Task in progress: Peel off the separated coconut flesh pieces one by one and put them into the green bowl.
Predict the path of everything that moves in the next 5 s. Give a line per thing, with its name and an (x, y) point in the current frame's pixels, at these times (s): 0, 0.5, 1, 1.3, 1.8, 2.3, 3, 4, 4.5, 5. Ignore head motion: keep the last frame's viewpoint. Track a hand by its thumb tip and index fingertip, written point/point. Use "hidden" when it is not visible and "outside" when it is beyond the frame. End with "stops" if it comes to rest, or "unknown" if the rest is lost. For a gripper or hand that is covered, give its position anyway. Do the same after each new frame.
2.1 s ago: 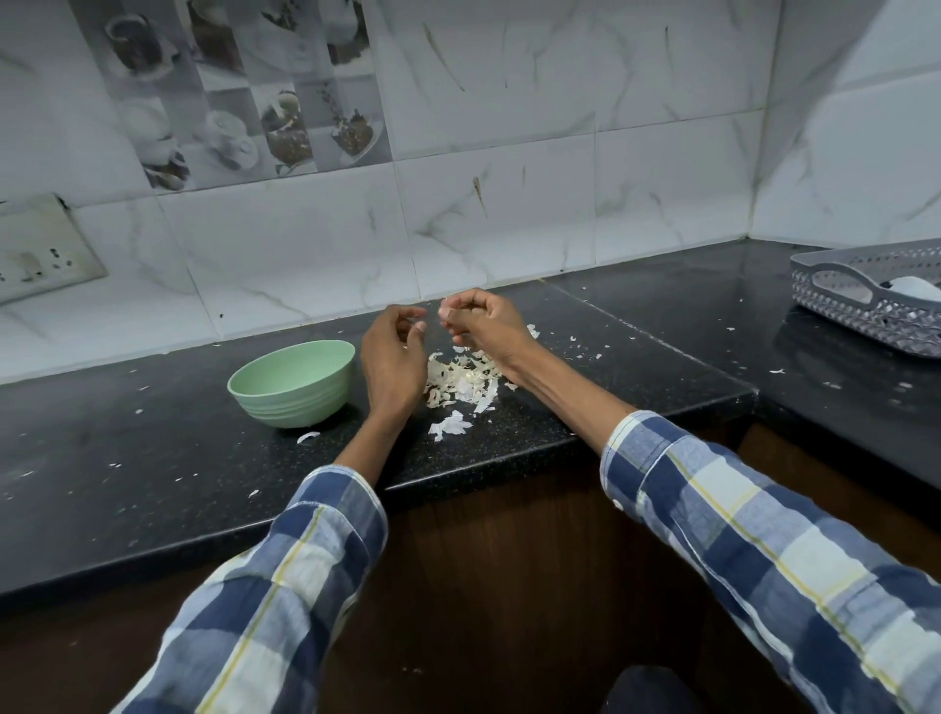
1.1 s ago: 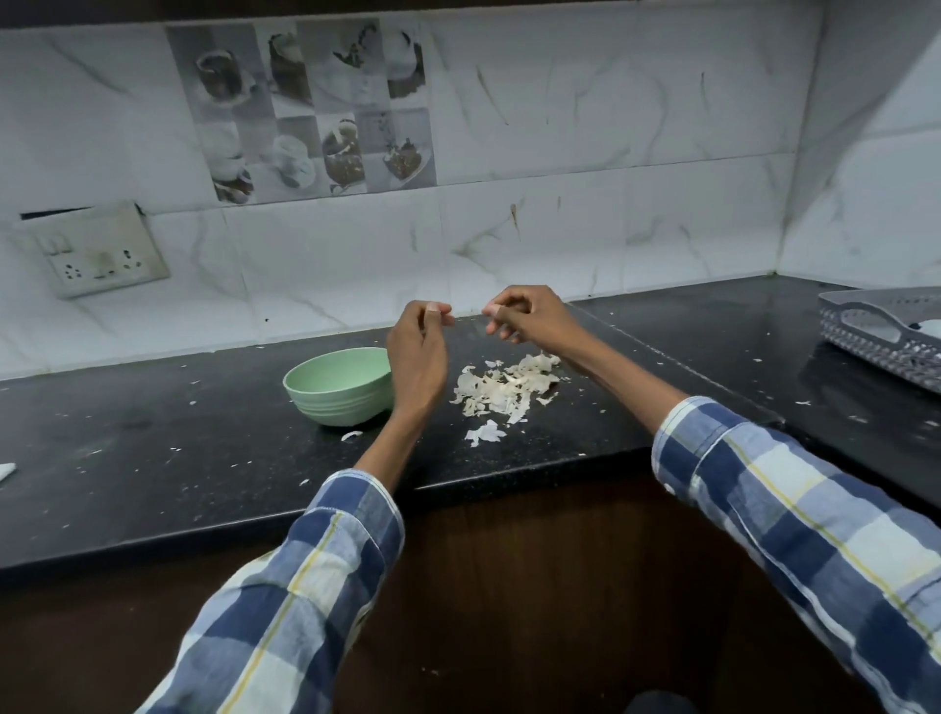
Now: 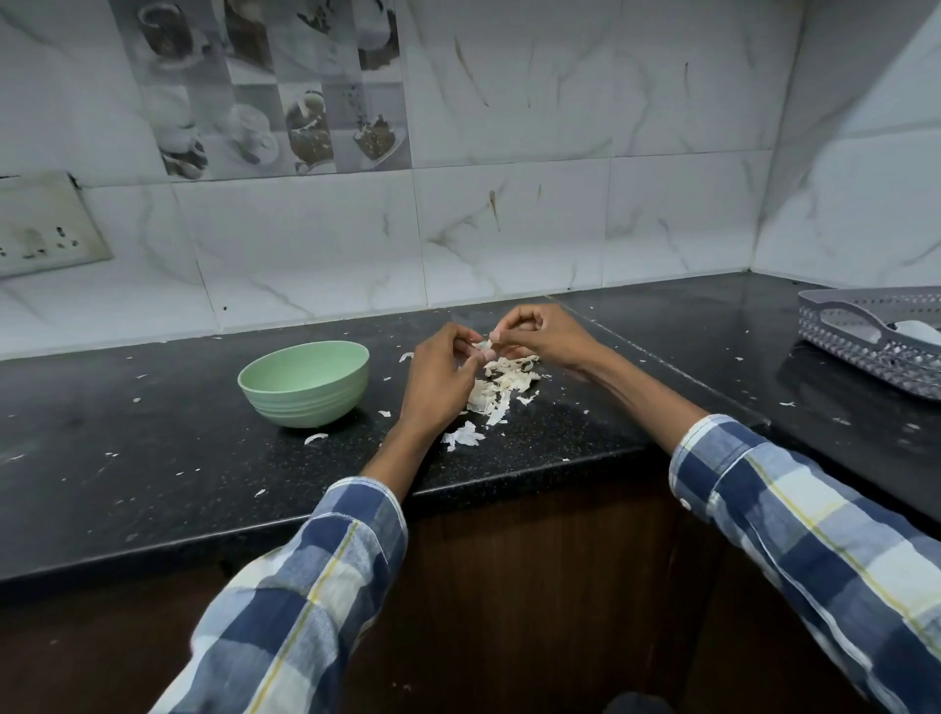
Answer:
small pale garlic-like piece: (485, 347) (486, 349) (544, 346) (521, 342) (479, 335) (467, 337) (468, 338) (482, 330) (469, 332) (466, 340)
left hand: (491, 348)/(479, 342) (483, 347)/(478, 345) (467, 355)/(474, 346) (463, 351)/(473, 345) (479, 339)/(476, 343) (461, 329)/(458, 337) (465, 339)/(462, 343) (475, 347)/(474, 342) (465, 325)/(463, 331) (460, 337)/(464, 343)
right hand: (496, 342)/(498, 338) (492, 355)/(496, 348) (553, 349)/(558, 348) (554, 373)/(554, 371) (489, 337)/(488, 334) (469, 350)/(474, 337) (468, 350)/(478, 339) (483, 337)/(479, 322) (476, 341)/(478, 331) (475, 348)/(475, 337)

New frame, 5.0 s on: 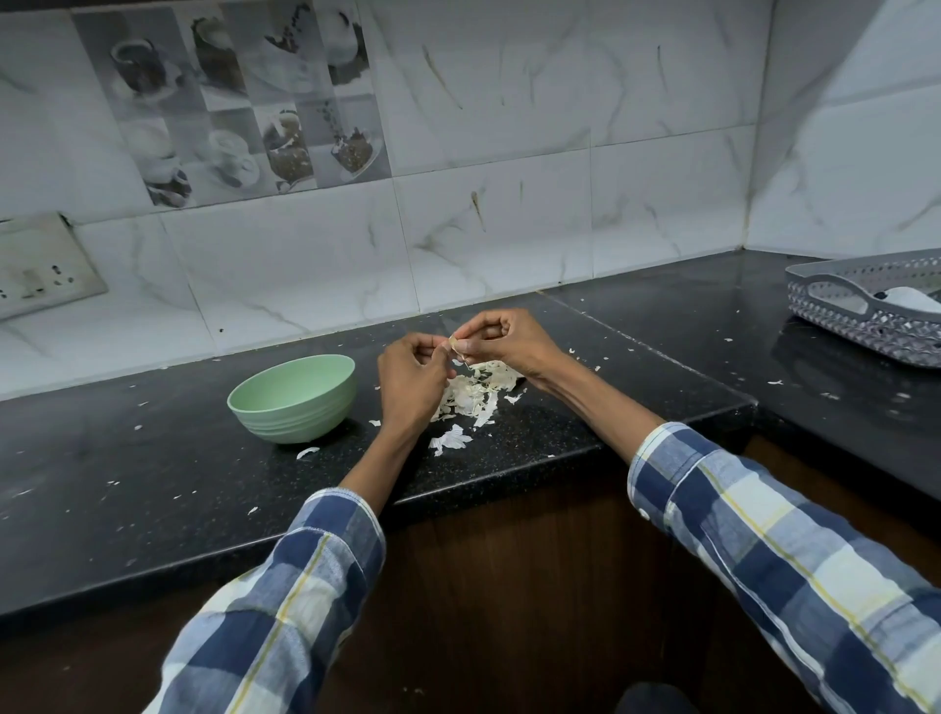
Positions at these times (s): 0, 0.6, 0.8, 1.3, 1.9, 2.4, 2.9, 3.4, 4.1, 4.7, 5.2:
small pale garlic-like piece: (450, 345) (462, 330) (455, 342) (448, 340) (461, 342) (461, 338) (453, 329) (447, 341) (447, 347) (442, 338) (439, 344)
left hand: (443, 342)/(448, 348) (432, 329)/(447, 355) (454, 334)/(443, 346) (442, 337)/(440, 341) (458, 344)/(456, 354) (465, 333)/(461, 351) (448, 335)/(449, 347) (441, 325)/(441, 344) (437, 333)/(445, 349) (426, 320)/(438, 346) (432, 325)/(446, 358)
right hand: (459, 351)/(459, 340) (464, 331)/(465, 323) (460, 336)/(456, 328) (457, 338)/(459, 333) (456, 329)/(460, 336) (457, 334)/(454, 330) (458, 341)/(453, 332) (451, 347)/(454, 347) (455, 349)/(455, 343) (446, 344)/(454, 340) (445, 352)/(449, 347)

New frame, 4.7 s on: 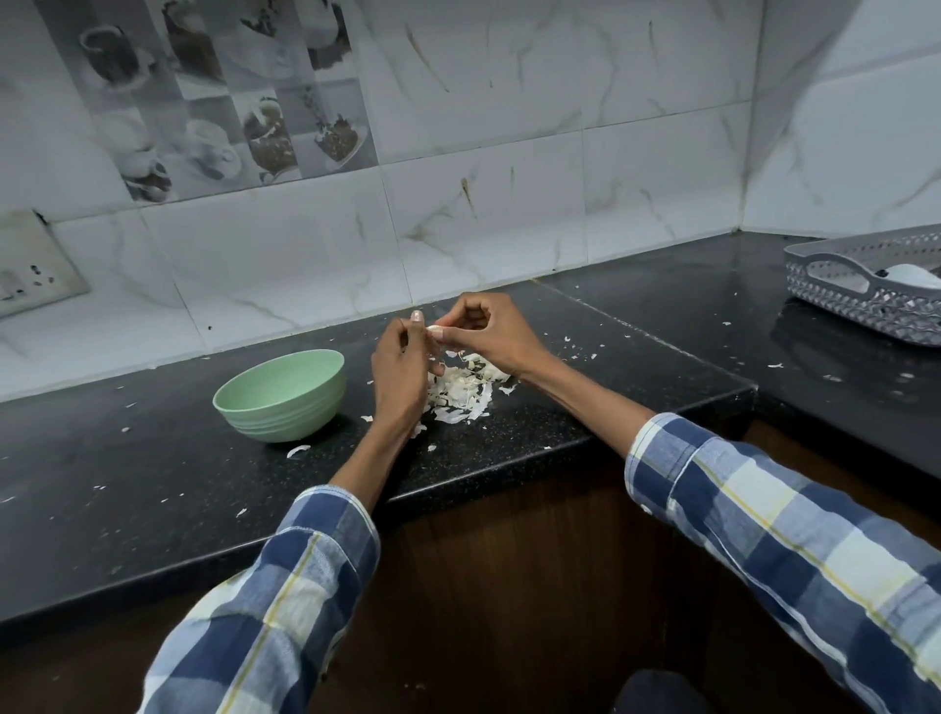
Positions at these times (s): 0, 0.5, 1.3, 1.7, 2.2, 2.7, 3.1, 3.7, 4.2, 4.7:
small pale garlic-like piece: (432, 330) (429, 336) (443, 328) (433, 329) (431, 332) (432, 329) (437, 328) (447, 318) stops
left hand: (415, 312)/(429, 338) (421, 316)/(437, 349) (437, 314)/(433, 337) (424, 309)/(434, 341) (424, 315)/(438, 336) (420, 320)/(435, 341) (423, 334)/(434, 342) (447, 337)/(445, 345) (451, 338)/(443, 341) (451, 323)/(439, 327)

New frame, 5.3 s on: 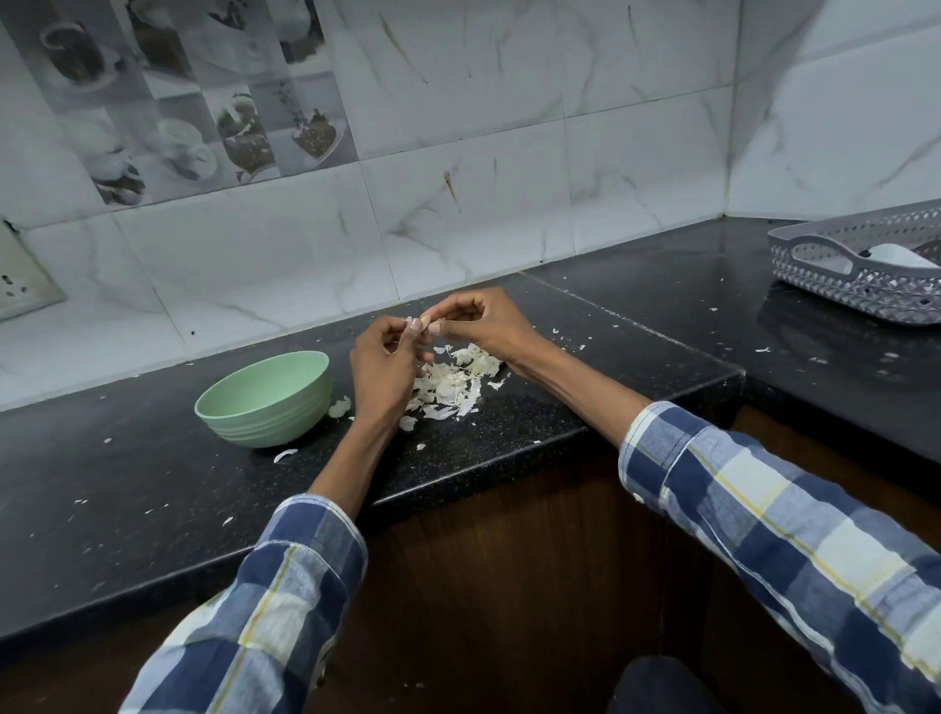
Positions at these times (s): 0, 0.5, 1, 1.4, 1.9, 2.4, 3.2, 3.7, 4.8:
left hand: (417, 321)/(418, 328) (417, 331)/(411, 323) (327, 329)/(326, 310) (309, 341)/(320, 340) (411, 346)/(424, 348) (416, 349)/(424, 354) (426, 348)/(427, 358) (422, 347)/(425, 355) (419, 341)/(426, 346)
right hand: (433, 329)/(433, 319) (435, 343)/(433, 330) (432, 343)/(437, 348) (417, 366)/(418, 367) (443, 349)/(442, 350) (463, 363)/(456, 362) (480, 340)/(461, 343) (453, 364)/(458, 360) (518, 355)/(520, 349)

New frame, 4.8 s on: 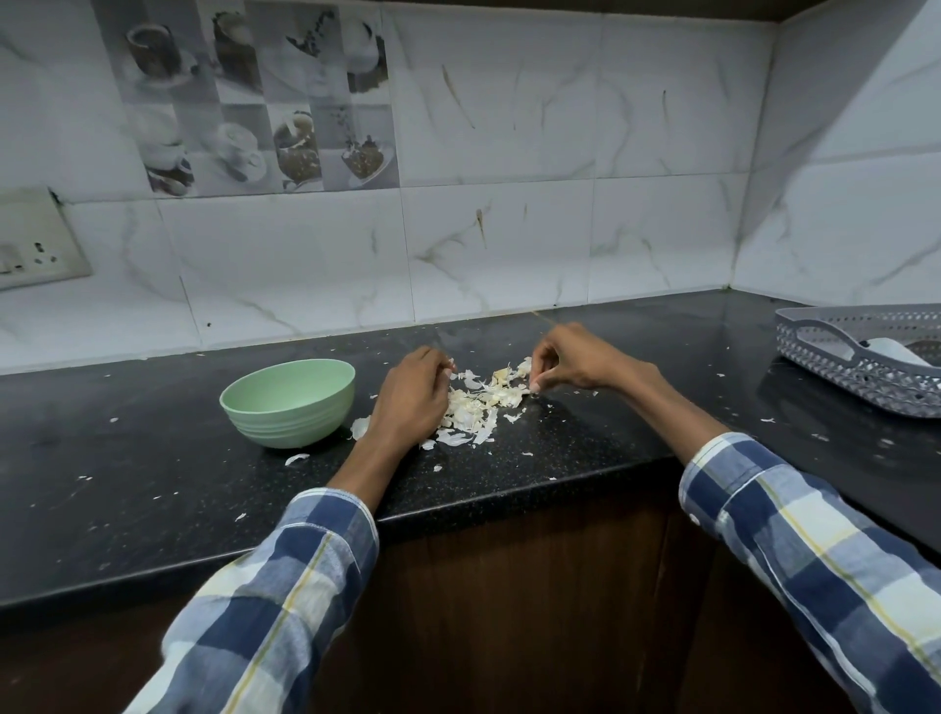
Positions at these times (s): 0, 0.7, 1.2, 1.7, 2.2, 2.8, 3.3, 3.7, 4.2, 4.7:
small pale garlic-like piece: (532, 386) (518, 372) (440, 344) (438, 352) (437, 352) (448, 347) (446, 353) (449, 348) (448, 339) (445, 338)
left hand: (443, 366)/(449, 372) (450, 357)/(448, 379) (436, 345)/(434, 350) (436, 346)/(433, 351) (440, 351)/(436, 363) (438, 336)/(442, 365) (443, 353)/(445, 370) (438, 350)/(443, 362) (440, 346)/(448, 358) (442, 340)/(439, 354)
right hand: (534, 393)/(537, 387) (516, 367)/(516, 366) (452, 349)/(449, 338) (445, 358)/(448, 348) (446, 357)/(445, 350) (452, 346)/(448, 340) (448, 347)/(449, 363) (451, 338)/(451, 358) (451, 334)/(448, 351) (456, 339)/(456, 337)

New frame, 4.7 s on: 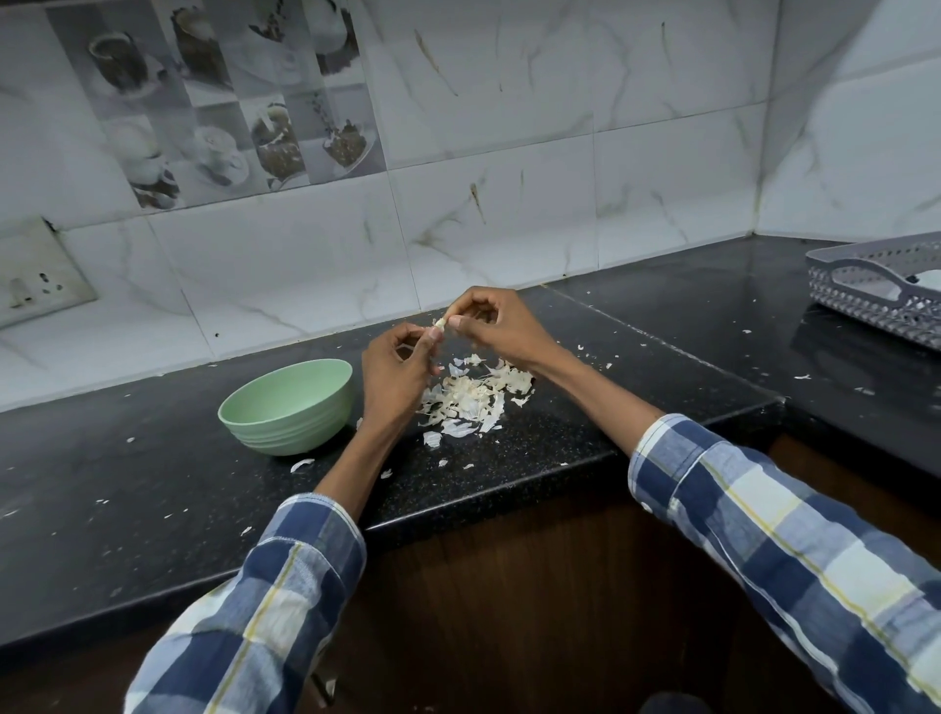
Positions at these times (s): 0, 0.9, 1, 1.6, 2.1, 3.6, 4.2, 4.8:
left hand: (437, 327)/(437, 341) (424, 325)/(425, 345) (423, 322)/(422, 348) (422, 333)/(436, 350) (422, 334)/(435, 353) (427, 335)/(439, 349) (445, 351)/(439, 350) (438, 368)/(443, 358)
right hand: (453, 324)/(453, 322) (439, 339)/(446, 340) (438, 340)/(442, 356) (443, 333)/(440, 347) (439, 334)/(445, 346) (443, 326)/(440, 348) (454, 326)/(450, 334) (452, 326)/(450, 330)

